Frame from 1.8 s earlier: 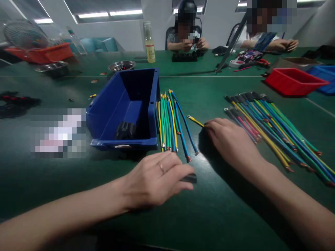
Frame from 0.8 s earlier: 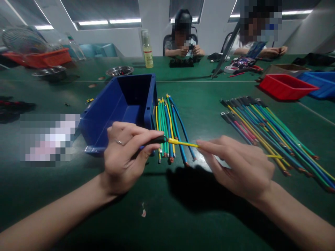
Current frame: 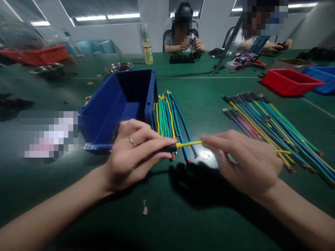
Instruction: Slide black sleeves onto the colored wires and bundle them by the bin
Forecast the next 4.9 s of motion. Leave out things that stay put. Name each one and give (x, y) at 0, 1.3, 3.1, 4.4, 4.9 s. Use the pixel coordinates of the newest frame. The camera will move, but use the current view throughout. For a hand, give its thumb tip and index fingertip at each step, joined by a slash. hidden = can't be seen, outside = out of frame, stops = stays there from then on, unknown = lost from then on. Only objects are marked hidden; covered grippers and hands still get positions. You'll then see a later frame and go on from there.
yellow wire with ring terminal: (200, 143) (200, 129) hidden hidden hidden
blue wire with ring terminal: (185, 125) (185, 125) (184, 119) (197, 127) (197, 130)
black sleeve: (167, 148) (184, 125) hidden hidden hidden
left hand: (165, 151)/(174, 140) (149, 142)/(154, 129) (141, 132)/(140, 135) (132, 119)/(138, 115) (152, 139)/(161, 126)
right hand: (209, 144)/(201, 141) (206, 137)/(202, 132) (190, 146)/(181, 135) (204, 136)/(198, 133) (207, 137)/(197, 129)

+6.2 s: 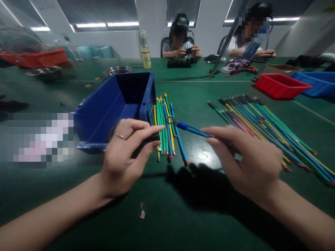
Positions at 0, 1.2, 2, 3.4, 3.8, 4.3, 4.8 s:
blue wire with ring terminal: (204, 135) (192, 152) (193, 151) (198, 126) (205, 124) (213, 119) (218, 116)
black sleeve: (151, 138) (162, 155) (168, 153) (187, 114) (197, 109) (206, 105) (209, 104)
left hand: (153, 142)/(161, 126) (162, 159)/(174, 144) (153, 158)/(161, 146) (136, 132)/(135, 139) (138, 132)/(136, 138) stops
right hand: (209, 140)/(202, 134) (200, 152)/(198, 151) (198, 153)/(197, 151) (208, 134)/(197, 130) (213, 136)/(207, 132) (212, 132)/(214, 126) (210, 131)/(213, 124)

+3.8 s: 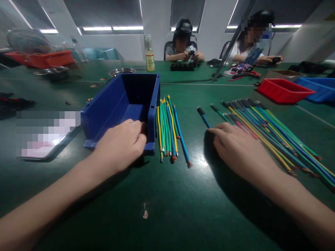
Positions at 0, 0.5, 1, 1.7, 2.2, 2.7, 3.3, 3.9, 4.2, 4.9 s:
blue wire with ring terminal: (208, 126) (217, 122) (222, 119) (227, 127) stops
blue wire with flat lug: (182, 138) (182, 138) (182, 138) (193, 131) (199, 133) (201, 134) (203, 135) (204, 138) (205, 139) (206, 145)
black sleeve: (201, 112) (209, 108) (213, 107) stops
left hand: (142, 132)/(140, 138) (143, 132)/(141, 140) (143, 132)/(140, 141) (143, 132)/(141, 138) (144, 133)/(137, 146) (145, 133)/(140, 143) (142, 129)/(134, 144) (136, 110)/(135, 129) (136, 117)/(140, 129) (160, 142)/(161, 133)
right hand: (217, 138)/(210, 135) (215, 134)/(217, 129) (214, 134)/(216, 127) (200, 140)/(192, 136) (203, 139)/(199, 136) (205, 139)/(198, 133) (208, 140)/(199, 137) (211, 147)/(202, 139) (208, 144)/(206, 143) (210, 146)/(210, 147)

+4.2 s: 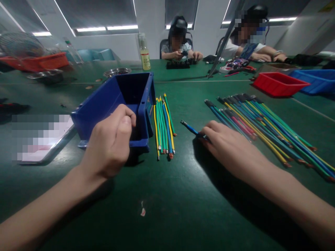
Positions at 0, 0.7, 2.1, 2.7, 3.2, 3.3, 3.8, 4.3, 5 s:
blue wire with flat lug: (201, 135) (198, 140) (190, 148) (189, 147) (187, 149) (187, 149) (202, 129) (210, 117) (210, 115)
black sleeve: hidden (147, 134) (162, 151) (163, 149) (167, 151) (167, 151) (182, 118) (199, 107) (202, 107)
left hand: (129, 116)/(134, 128) (154, 140)/(155, 131) (161, 167)/(160, 130) (161, 155)/(167, 143) (165, 159)/(171, 146) (165, 160)/(170, 146) (134, 115)/(136, 122) (137, 130)/(138, 136) (138, 132)/(137, 140)
right hand: (204, 140)/(203, 139) (204, 141)/(204, 142) (195, 149)/(195, 149) (196, 148)/(195, 146) (194, 149)/(194, 149) (194, 150)/(194, 149) (204, 134)/(196, 122) (218, 127)/(206, 121) (205, 127)/(206, 124)

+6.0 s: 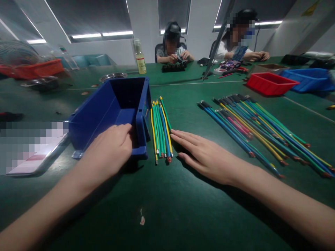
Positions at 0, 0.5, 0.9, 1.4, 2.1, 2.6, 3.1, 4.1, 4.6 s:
green wire with yellow tip: (167, 119) (170, 126) (171, 128) (174, 142) (185, 151) (186, 133) (193, 137) (196, 131) (197, 138)
black sleeve: hidden hidden hidden hidden (147, 133) (148, 134) (147, 134) (146, 130) (152, 139)
left hand: (129, 134)/(134, 134) (128, 138)/(130, 144) (134, 137)/(131, 150) (137, 136)/(136, 144) (145, 140)/(150, 127) (145, 142)/(151, 130) (146, 140)/(151, 129) (142, 137)/(142, 123) (147, 143)/(152, 132)
right hand: (181, 156)/(171, 136) (181, 158)/(172, 153) (178, 159)/(168, 143) (179, 156)/(169, 141) (186, 153)/(175, 139) (195, 144)/(187, 134) (199, 140)/(195, 138) (201, 136)/(195, 134) (202, 138)/(197, 139)

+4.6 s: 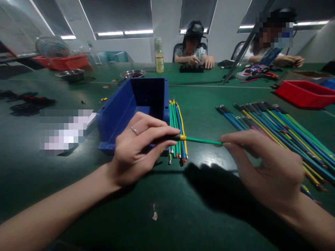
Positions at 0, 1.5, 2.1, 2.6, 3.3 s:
green wire with yellow tip: (218, 144) (221, 127) (227, 138) (232, 127) hidden
black sleeve: (172, 137) (202, 112) (205, 119) (218, 110) (220, 110)
left hand: (169, 141)/(177, 130) (165, 137)/(171, 129) (165, 141)/(174, 135) stops
right hand: (227, 144)/(222, 145) (224, 135)/(224, 134) (228, 142)/(227, 135) (233, 137)/(232, 132) (242, 133)/(250, 130)

